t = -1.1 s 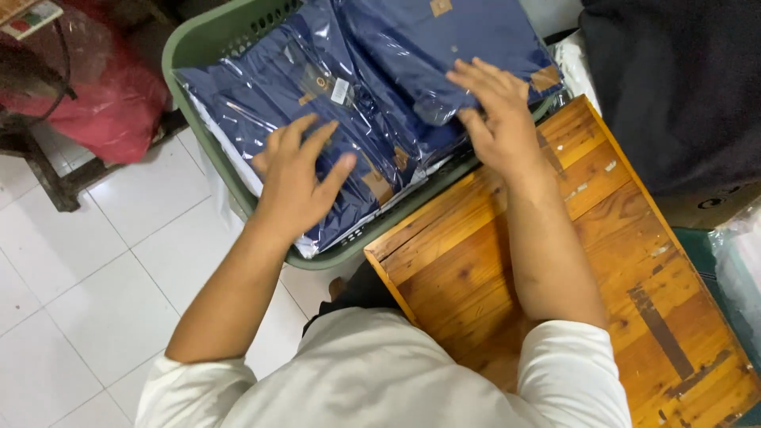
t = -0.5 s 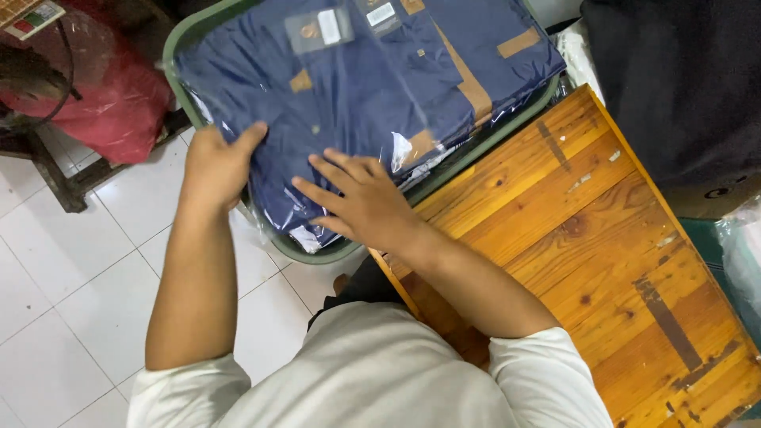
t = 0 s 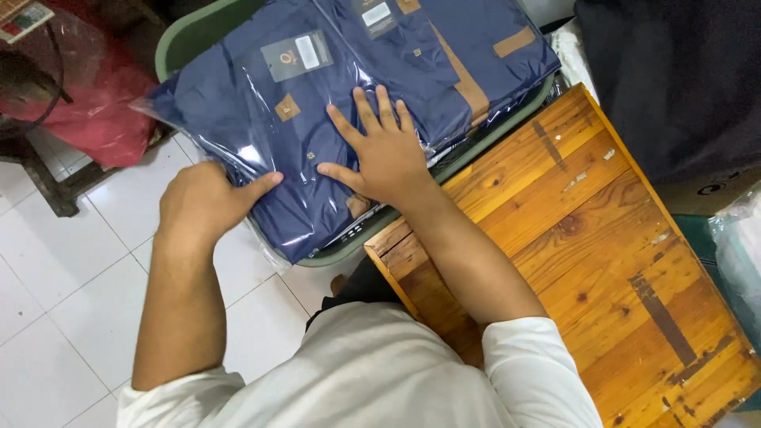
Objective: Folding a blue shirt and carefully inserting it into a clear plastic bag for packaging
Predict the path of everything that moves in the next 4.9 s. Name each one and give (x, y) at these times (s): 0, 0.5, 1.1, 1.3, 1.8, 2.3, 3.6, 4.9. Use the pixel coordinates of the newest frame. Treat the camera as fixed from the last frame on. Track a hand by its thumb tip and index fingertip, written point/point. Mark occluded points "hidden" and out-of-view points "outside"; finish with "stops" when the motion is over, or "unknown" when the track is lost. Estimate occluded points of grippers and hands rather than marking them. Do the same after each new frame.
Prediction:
blue shirt in clear plastic bag: (283, 133) (284, 138) (279, 131) (281, 135) (286, 137) (291, 141) (303, 161) (303, 161)
blue shirt in clear plastic bag: (410, 65) (410, 65) (410, 65) (410, 65) (410, 65) (410, 65) (410, 75) (303, 102)
left hand: (279, 175)/(235, 191) (345, 77)/(331, 26) (348, 92)/(329, 38) (345, 92)/(328, 39) (345, 100)/(329, 48) (344, 104)/(329, 49) (337, 62)/(335, 29) (253, 138)/(279, 113)
right hand: (321, 170)/(330, 106) (279, 202)/(315, 116) (282, 203)/(315, 127) (282, 206)/(314, 128) (287, 197)/(318, 128) (327, 190)/(360, 148) (411, 150)/(415, 116) (368, 169)/(354, 114)

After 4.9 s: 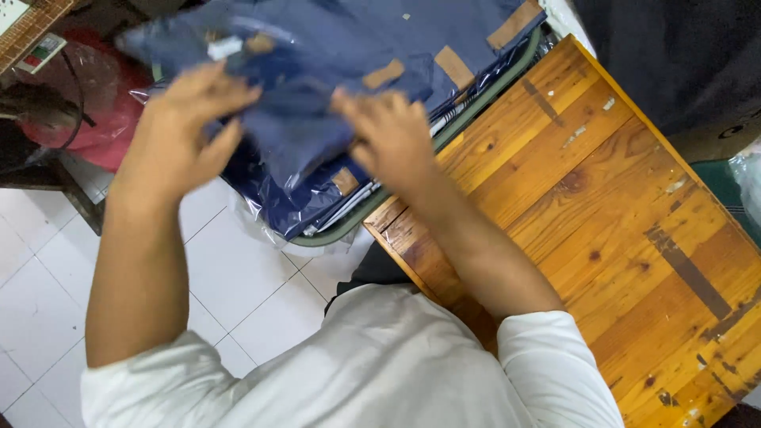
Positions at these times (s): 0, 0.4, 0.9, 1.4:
blue shirt in clear plastic bag: (283, 81) (251, 110) (275, 107) (280, 119)
left hand: (239, 119)/(259, 92) (260, 110)/(225, 63) (313, 68)/(279, 13) (314, 73)/(282, 19)
right hand: (358, 143)/(336, 89) (299, 149)/(310, 73) (281, 183)/(304, 94) (286, 183)/(307, 98)

